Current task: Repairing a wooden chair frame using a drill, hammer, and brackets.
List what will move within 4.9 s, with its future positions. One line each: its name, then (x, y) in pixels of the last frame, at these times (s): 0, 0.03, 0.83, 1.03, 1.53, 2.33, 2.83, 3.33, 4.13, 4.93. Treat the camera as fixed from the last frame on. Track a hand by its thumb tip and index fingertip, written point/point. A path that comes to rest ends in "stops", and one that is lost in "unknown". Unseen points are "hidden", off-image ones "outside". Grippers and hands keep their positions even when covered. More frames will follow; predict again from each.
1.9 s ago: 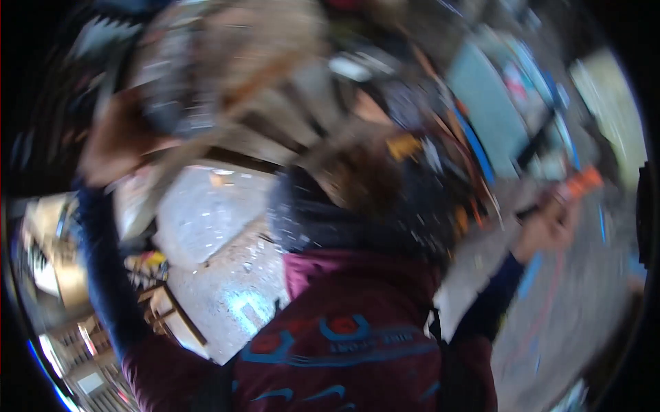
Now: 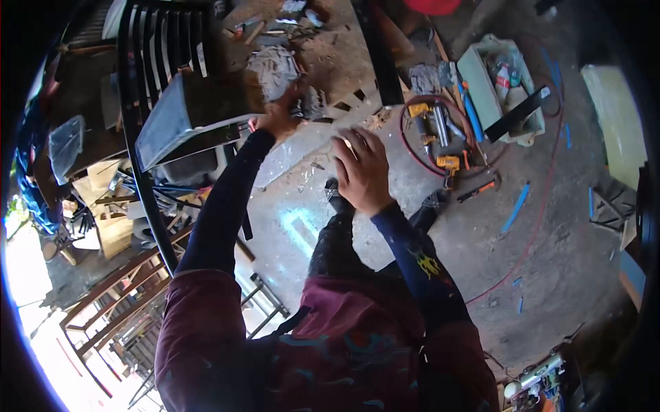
black slat-back wooden chair frame: (175, 108) (174, 107) (205, 123) (205, 124) (211, 125) (225, 121) (241, 120) (244, 117) (199, 153) (240, 104)
red and white rag: (254, 125) (254, 125) hidden hidden hidden (314, 189) (380, 134) (368, 154) hidden (331, 164)
left hand: (307, 118)/(299, 86) (309, 117)/(300, 85) (300, 111)/(301, 98) (269, 108)/(269, 98) (278, 108)/(279, 101) (303, 140)/(314, 140) (340, 113)/(347, 111) (335, 124)/(341, 122) (322, 120)/(334, 120) (286, 141)/(303, 139)
right hand: (345, 163)/(345, 142) (334, 152)/(331, 130) (325, 110)/(322, 97) (326, 109)/(324, 97) (334, 111)/(332, 97) (329, 110)/(325, 93) (309, 116)/(308, 106) (314, 110)/(312, 101) (388, 105)/(392, 92) (413, 136)/(428, 125)

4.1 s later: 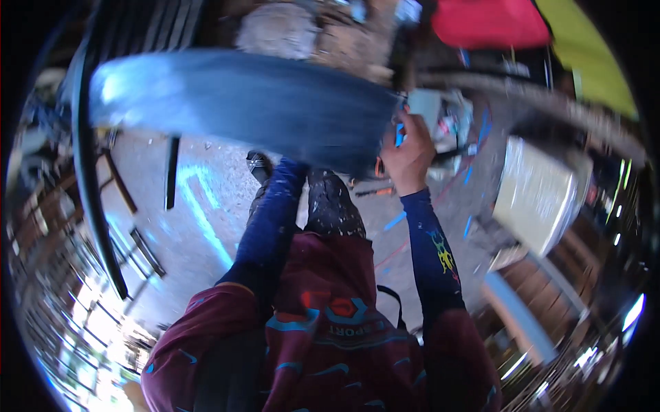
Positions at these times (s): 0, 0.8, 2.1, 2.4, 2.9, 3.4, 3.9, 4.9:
black slat-back wooden chair frame: (144, 88) (249, 56) (132, 103) (148, 92) (225, 26) (214, 21) (209, 23) (194, 30)
yellow pneumatic nail gun: hidden hidden (502, 153) (486, 82) (314, 39) (307, 53) (298, 47) (285, 66)
red and white rag: hidden (301, 155) (310, 142) (342, 149) (360, 130) (359, 131) (357, 128) (353, 124)
left hand: (303, 105)/(314, 110) (265, 115)/(285, 120) (281, 103)/(294, 109) (292, 104)/(299, 105) (320, 96)/(331, 107) (319, 96)/(330, 107) (316, 95)/(325, 106) (315, 92)/(317, 104)
right hand: (384, 132)/(391, 122) (339, 129)/(357, 124) (501, 153)/(493, 161) (476, 98)/(480, 106) (348, 48)/(351, 44) (327, 59)/(326, 56) (321, 55)/(316, 54) (307, 68)/(308, 65)

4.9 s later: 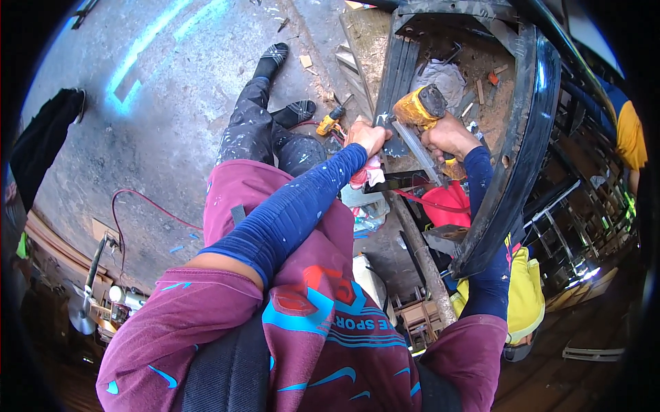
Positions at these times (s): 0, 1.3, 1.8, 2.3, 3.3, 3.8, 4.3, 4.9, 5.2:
black slat-back wooden chair frame: (454, 23) (462, 26) (458, 29) (457, 29) (464, 24) (458, 19) (462, 21) (442, 44) (469, 35)
yellow pneumatic nail gun: (426, 124) (427, 125) (438, 127) (438, 127) (421, 119) (417, 119) (417, 121) (397, 266) (333, 233)
red and white rag: (367, 173) (367, 170) (367, 169) (368, 170) (369, 170) (371, 170) (370, 170) (354, 168) (324, 173)
left hand: (388, 135)/(370, 132) (385, 131)/(372, 137) (385, 129)/(370, 136) (385, 130)/(368, 134) (387, 129)/(369, 134) (387, 131)/(371, 133) (386, 129)/(369, 132) (375, 131)/(369, 134) (359, 121)/(352, 133)
right hand: (424, 140)/(424, 137) (426, 148)/(427, 144) (431, 148)/(432, 143) (432, 148)/(435, 145) (420, 141)/(421, 137) (419, 140)/(418, 135) (418, 140)/(418, 140) (408, 247)/(410, 243) (332, 252)/(347, 242)

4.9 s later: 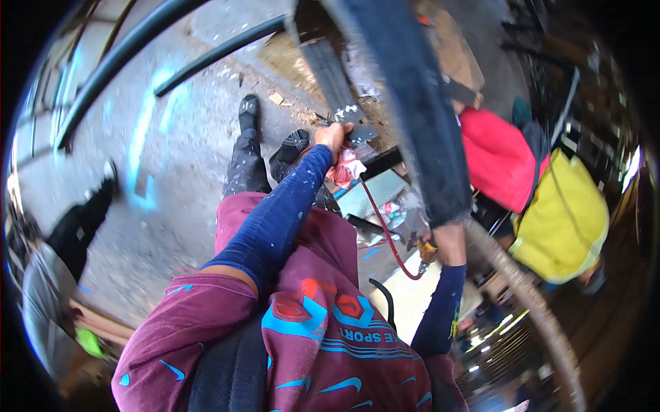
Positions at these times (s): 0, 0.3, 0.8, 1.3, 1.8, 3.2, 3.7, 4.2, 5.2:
black slat-back wooden chair frame: (335, 26) (321, 8) (388, 34) (413, 37) (394, 31) (390, 30) (390, 30) (390, 30) outside
yellow pneumatic nail gun: (425, 239) (358, 232) (363, 211) (390, 198) (399, 200) (387, 205) stops
red and white rag: (346, 168) (324, 184) (303, 149) (305, 148) (306, 148) (278, 121) (180, 157) (230, 189) (113, 82)
glossy black chair leg: (384, 163) (384, 163) (384, 163) (384, 163) (384, 163) (372, 187) (398, 141) (403, 135) (433, 142)
left hand: (347, 128)/(345, 133) (328, 126)/(329, 140) (332, 106)/(328, 122) (338, 107)/(326, 120) (332, 107)/(323, 122) (323, 118)/(312, 116) (217, 123)/(211, 127) (267, 148)/(257, 153) (185, 39)/(164, 8)
right hand: (422, 215)/(424, 211) (362, 250)/(374, 236) (366, 219)/(376, 223) (389, 197)/(394, 211) (404, 196)/(404, 198) (376, 192)/(378, 194) (415, 140)/(411, 148) (416, 135)/(414, 139) (276, 104)/(270, 106)

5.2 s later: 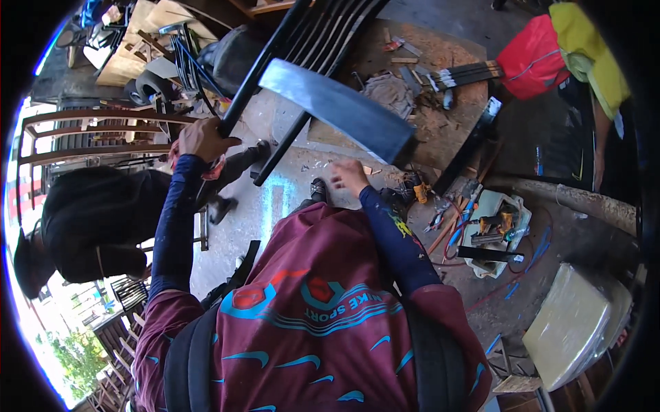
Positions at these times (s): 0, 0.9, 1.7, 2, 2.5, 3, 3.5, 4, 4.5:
black slat-back wooden chair frame: (294, 77) (306, 73) (364, 115) (364, 118) (356, 115) (364, 104) stops
red and white rag: (209, 167) (201, 167) (304, 206) (303, 201) (236, 206) (248, 210) (233, 250) (214, 193) (155, 134)
curved black grooved seat rail: (464, 75) (464, 75) (464, 75) (464, 75) (464, 75) (464, 75) (466, 78) (490, 0) (204, 38)
left hand: (237, 140)/(220, 130) (224, 128)/(220, 122) (316, 180)/(309, 179) (316, 180)/(308, 179) (259, 199)/(253, 200) (262, 196)/(258, 199) (242, 232)/(240, 236) (217, 162)/(216, 169) (151, 107)/(163, 99)
right hand: (331, 165)/(331, 168) (396, 108)/(407, 109) (426, 139)/(438, 139) (421, 148)/(433, 150) (384, 206)/(388, 202) (475, 145)/(480, 147) (458, 79)/(463, 82) (497, 36)/(512, 42) (291, 18)/outside

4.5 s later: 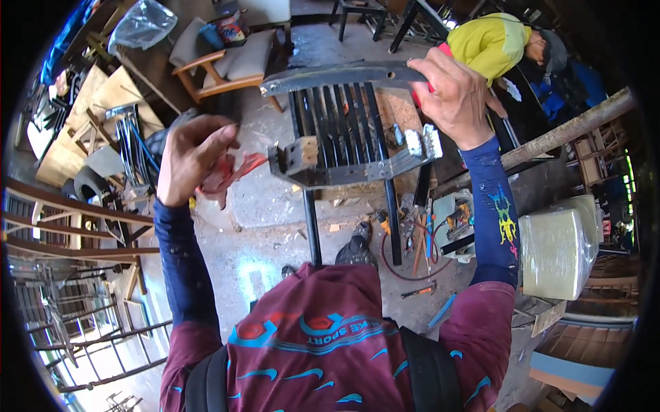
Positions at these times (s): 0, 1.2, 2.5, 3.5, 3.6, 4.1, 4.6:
red and white rag: (222, 173) (274, 123) hidden (295, 135) stops
glossy black chair leg: (424, 180) (424, 180) (413, 167) (444, 199) (442, 200) (434, 195) (440, 204)
curved black grooved seat rail: (351, 75) (383, 135) (352, 153) (384, 139) stops
left hand: (233, 135)/(231, 135) (333, 154)/(337, 118) (349, 167)/(351, 129) (354, 153)/(353, 128) (354, 153)/(353, 128) (356, 155)/(352, 133) (359, 152)/(355, 130)
right hand: (420, 82)/(417, 65) (379, 152)/(382, 145) (409, 180)/(424, 181) (459, 245)/(476, 212) (453, 247)/(470, 214) (445, 251)/(464, 214) (445, 234)/(462, 197)

